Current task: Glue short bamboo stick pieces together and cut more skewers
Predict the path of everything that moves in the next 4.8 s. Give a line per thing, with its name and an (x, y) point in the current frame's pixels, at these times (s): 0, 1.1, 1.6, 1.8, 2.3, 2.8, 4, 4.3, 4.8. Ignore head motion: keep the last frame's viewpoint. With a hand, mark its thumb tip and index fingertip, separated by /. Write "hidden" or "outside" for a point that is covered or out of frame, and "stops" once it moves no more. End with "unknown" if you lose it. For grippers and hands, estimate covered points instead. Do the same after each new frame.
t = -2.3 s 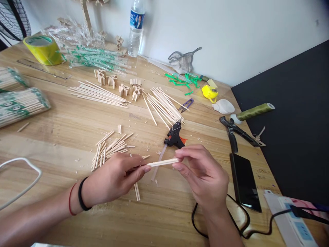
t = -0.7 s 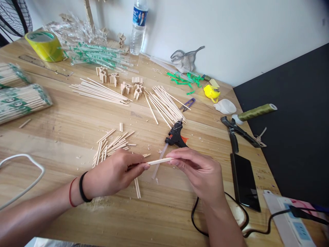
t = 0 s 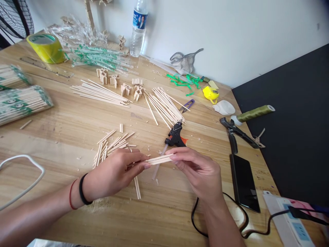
glued bamboo stick bundle: (159, 159) (158, 160) (159, 161) (159, 161) (159, 161) (163, 164) (166, 171) (169, 175) (170, 179)
left hand: (149, 164)/(151, 168) (147, 165)/(153, 165) (147, 164)/(152, 162) (147, 165)/(152, 163) (148, 164)/(146, 170) (148, 167)/(144, 172) (149, 171)/(146, 173) (148, 172)/(147, 177) (148, 173)/(147, 179)
right hand: (172, 158)/(169, 160) (169, 158)/(168, 161) (169, 160)/(169, 162) (168, 160)/(169, 161) (167, 160)/(170, 158) (168, 165)/(173, 159) (173, 175)/(181, 163) (176, 181)/(185, 174) (178, 184)/(185, 178)

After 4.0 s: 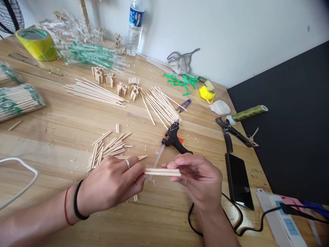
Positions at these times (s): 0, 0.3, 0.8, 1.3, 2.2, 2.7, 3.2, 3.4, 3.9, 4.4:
glued bamboo stick bundle: (162, 172) (165, 177) (166, 181) (166, 180) (166, 178) (166, 180) (165, 179) (166, 179) (168, 187) (165, 181)
left hand: (145, 173)/(142, 175) (144, 174)/(143, 179) (144, 175)/(143, 181) (144, 174)/(144, 181) (146, 176)/(148, 177) (145, 178)/(147, 178) (148, 178)/(147, 176) (146, 176)/(147, 176) (145, 178)/(150, 177) (143, 175)/(145, 180)
right hand: (170, 177)/(178, 165) (173, 183)/(181, 176) (174, 186)/(182, 180) (176, 183)/(182, 178) (184, 183)/(185, 178) (183, 183)/(187, 180) (181, 183)/(187, 180) (183, 184)/(185, 179) (188, 200)/(190, 188) (182, 196)/(184, 181)

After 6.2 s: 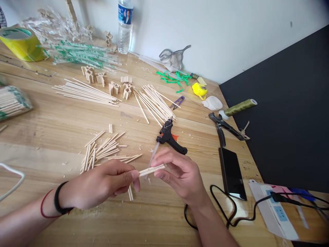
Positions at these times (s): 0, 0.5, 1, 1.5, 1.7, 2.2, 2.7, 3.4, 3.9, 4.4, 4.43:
glued bamboo stick bundle: (150, 170) (145, 170) (141, 173) (149, 165) (149, 161) (150, 159) (153, 162) (154, 165) (153, 167) (144, 151) (144, 150)
left hand: (144, 172)/(137, 196) (139, 172)/(149, 174) (135, 172)/(137, 179) (137, 167)/(139, 177) (137, 165)/(136, 178) (140, 165)/(138, 178) (137, 165)/(145, 168) (134, 167)/(146, 168) (132, 168)/(142, 172) (138, 160)/(138, 168) (138, 161)/(138, 168)
right hand: (152, 174)/(151, 167) (158, 165)/(153, 169) (145, 169)/(147, 175) (179, 145)/(176, 159) (185, 141)/(181, 160) (169, 150)/(163, 156) (157, 167)/(154, 159) (168, 165)/(167, 164) (168, 166)/(167, 169) (169, 143)/(170, 131) (168, 143)/(170, 131)

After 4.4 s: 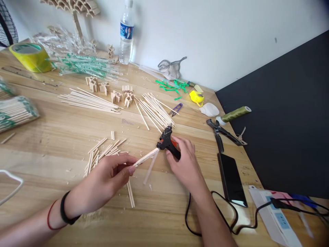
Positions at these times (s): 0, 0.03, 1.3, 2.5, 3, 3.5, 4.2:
glued bamboo stick bundle: (145, 157) (145, 157) (104, 140) (114, 146) (114, 147) (114, 141) (113, 142)
black hot glue gun: (167, 140) (166, 139) (146, 156) (144, 171) (135, 176) (136, 173) (138, 173)
left hand: (140, 167)/(139, 174) (140, 167)/(140, 174) (92, 153)/(102, 155) (103, 158)/(106, 164) (101, 159)/(106, 163) (100, 153)/(107, 156) (100, 154)/(108, 159)
right hand: (169, 149)/(170, 137) (168, 149)/(170, 137) (134, 164)/(135, 166) (131, 170)/(130, 171) (130, 172)/(129, 174) (124, 174)/(128, 179) (124, 171)/(127, 180)

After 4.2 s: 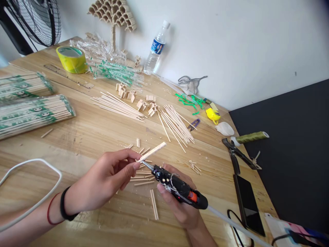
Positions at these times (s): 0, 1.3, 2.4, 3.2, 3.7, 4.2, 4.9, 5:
black hot glue gun: (177, 187) (181, 187) (190, 185) (198, 184) (200, 181) (182, 157) (183, 154) (183, 154)
pair of short bamboo sticks: (154, 204) (154, 204) (154, 204) (154, 204) (154, 204) (154, 204) (149, 194) (153, 201)
right hand: (158, 182)/(163, 192) (161, 180)/(162, 189) (168, 176)/(172, 190) (172, 175)/(173, 185) (174, 169)/(178, 184) (183, 163)/(182, 157) (152, 195)/(148, 196) (153, 194)/(153, 197)

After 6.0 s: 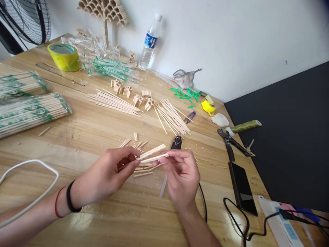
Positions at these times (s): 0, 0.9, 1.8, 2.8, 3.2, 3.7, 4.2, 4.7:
glued bamboo stick bundle: (152, 152) (154, 155) (154, 155) (154, 157) (155, 159) (159, 165) (161, 170) (162, 172)
pair of short bamboo sticks: (155, 158) (156, 160) (156, 160) (156, 162) (157, 163) (160, 169) (163, 174) (164, 175)
left hand: (142, 161)/(143, 164) (139, 163)/(142, 165) (139, 163)/(142, 166) (140, 164)/(143, 167) (141, 166)/(147, 169) (142, 169)/(144, 172) (141, 174)/(147, 178) (142, 176)/(149, 180)
right hand: (161, 156)/(168, 156) (160, 158)/(170, 158) (163, 157)/(162, 149) (164, 155)/(160, 153) (154, 164)/(153, 157) (148, 173)/(153, 166) (145, 179)/(145, 172) (145, 181)/(147, 174)

